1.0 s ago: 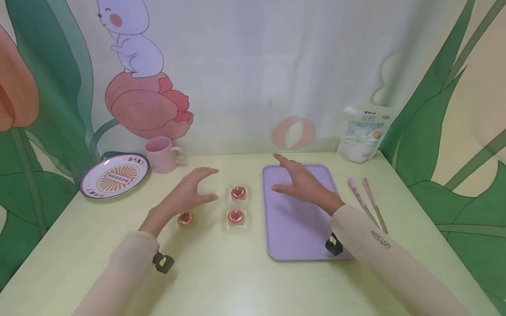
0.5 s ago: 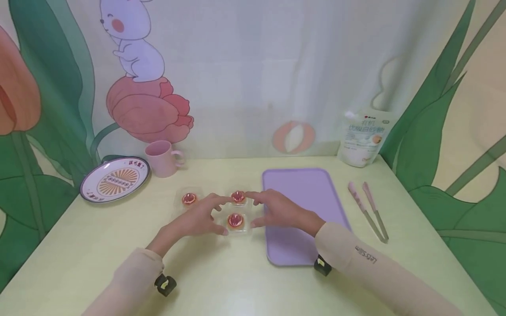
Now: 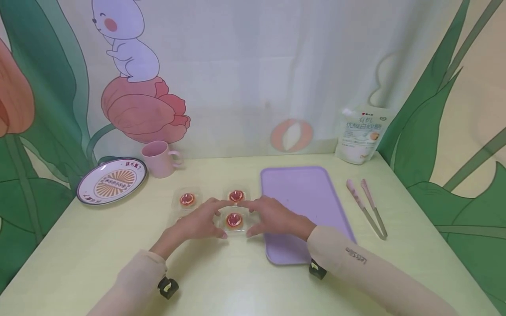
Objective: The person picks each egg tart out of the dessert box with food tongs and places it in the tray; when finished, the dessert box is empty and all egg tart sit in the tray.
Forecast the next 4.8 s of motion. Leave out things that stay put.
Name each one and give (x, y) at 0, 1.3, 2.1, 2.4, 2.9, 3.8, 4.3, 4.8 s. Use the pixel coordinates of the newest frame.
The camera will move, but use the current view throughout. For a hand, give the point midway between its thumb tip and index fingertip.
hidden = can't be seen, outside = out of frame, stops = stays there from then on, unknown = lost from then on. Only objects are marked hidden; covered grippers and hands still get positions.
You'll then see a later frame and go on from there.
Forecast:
red-topped egg tart on clear plastic base: (234, 221) (235, 204) (238, 202) (239, 203) (240, 204) (235, 211) (235, 220) (234, 220)
clear domed plastic lid: (234, 219) (235, 201) (238, 198) (239, 200) (241, 201) (244, 192) (260, 191) (253, 217)
left hand: (233, 215) (235, 199) (237, 198) (239, 198) (239, 199) (235, 203) (231, 215) (226, 215)
right hand: (242, 216) (244, 200) (239, 198) (237, 200) (237, 200) (248, 188) (251, 189) (251, 212)

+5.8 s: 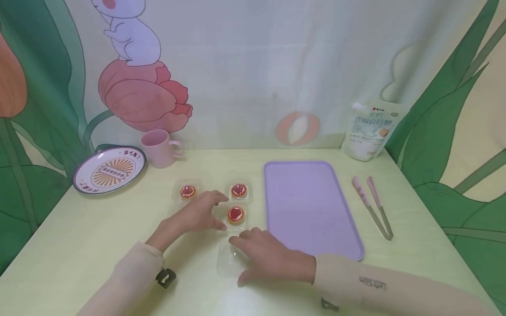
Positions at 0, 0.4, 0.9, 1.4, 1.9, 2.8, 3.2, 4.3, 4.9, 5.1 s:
red-topped egg tart on clear plastic base: (239, 190) (239, 190) (239, 190) (239, 190) (240, 190) (239, 172) (242, 176) (238, 180) (229, 176) (230, 176)
clear domed plastic lid: (239, 189) (239, 189) (239, 189) (239, 189) (240, 187) (239, 169) (242, 173) (247, 157) (239, 173) (238, 171)
left hand: (229, 209) (227, 204) (230, 182) (231, 185) (235, 183) (238, 167) (239, 171) (234, 173) (226, 172) (226, 173)
right hand: (238, 256) (238, 244) (254, 183) (246, 186) (244, 186) (246, 169) (242, 174) (250, 156) (242, 171) (240, 172)

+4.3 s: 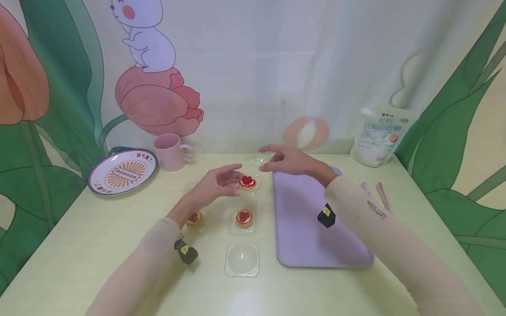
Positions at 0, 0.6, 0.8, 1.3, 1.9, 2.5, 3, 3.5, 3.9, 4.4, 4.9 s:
red-topped egg tart on clear plastic base: (247, 183) (238, 179) (239, 179) (239, 180) (245, 190) (243, 189) (241, 192) stops
clear domed plastic lid: (257, 161) (248, 176) stops
left hand: (243, 176) (235, 175) (235, 176) (235, 177) (240, 184) (240, 185) (239, 185) (237, 183) (237, 181) (195, 175) (188, 188)
right hand: (259, 160) (250, 175) (248, 175) (251, 166) (261, 148) (267, 148) (266, 148) (267, 148) (265, 151) (241, 163) (213, 183)

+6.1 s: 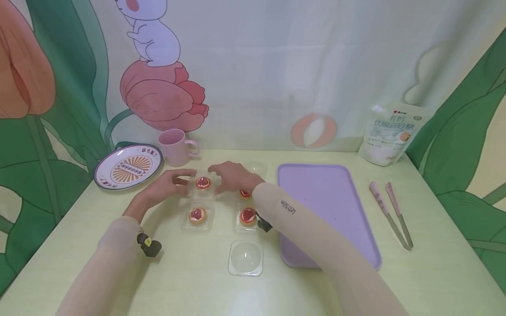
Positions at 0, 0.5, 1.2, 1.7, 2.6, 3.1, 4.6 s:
red-topped egg tart on clear plastic base: (203, 183) (200, 173) (206, 168) (210, 169) (211, 174) (212, 174) (198, 184)
clear domed plastic lid: (203, 181) (200, 171) (206, 166) (210, 167) (211, 171) (211, 171) (223, 158)
left hand: (198, 180) (201, 170) (208, 166) (212, 167) (215, 171) (215, 172) (201, 180)
right hand: (215, 180) (213, 172) (211, 169) (209, 171) (208, 174) (208, 173) (223, 155)

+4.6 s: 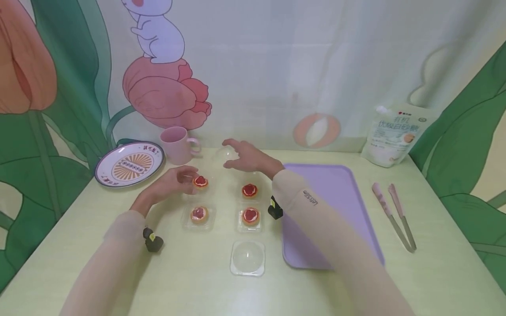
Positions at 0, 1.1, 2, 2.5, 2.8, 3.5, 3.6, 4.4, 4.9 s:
clear domed plastic lid: (226, 157) (213, 169) stops
red-topped egg tart on clear plastic base: (199, 214) (199, 214) (199, 214) (199, 214) (199, 214) (199, 218) (199, 218) (215, 197) (229, 195)
clear domed plastic lid: (199, 212) (199, 212) (199, 212) (199, 212) (199, 212) (198, 215) (198, 215) (211, 195) (223, 194)
left hand: (203, 178) (198, 181) (196, 178) (189, 200) (192, 210) (195, 213) (195, 214) (213, 194) (224, 191)
right hand: (225, 154) (216, 167) (225, 154) (212, 185) (206, 208) (207, 216) (207, 216) (214, 196) (218, 196)

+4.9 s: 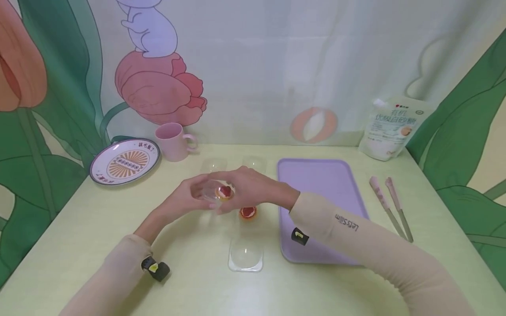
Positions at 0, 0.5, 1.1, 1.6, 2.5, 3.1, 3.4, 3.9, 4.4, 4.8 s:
red-topped egg tart on clear plastic base: (225, 191) (226, 193) (227, 200) (214, 202) (192, 213) (190, 213) (193, 212) stops
clear domed plastic lid: (220, 190) (219, 192) (219, 190) (228, 169) (226, 173) (212, 180) (213, 180) (198, 204) (183, 251) (182, 257)
left hand: (221, 187) (224, 189) (224, 189) (214, 192) (188, 207) (192, 207) (195, 207) (193, 203) (189, 200) (189, 201)
right hand: (215, 193) (219, 196) (218, 191) (226, 172) (222, 173) (214, 180) (214, 180) (206, 200) (189, 246) (195, 254)

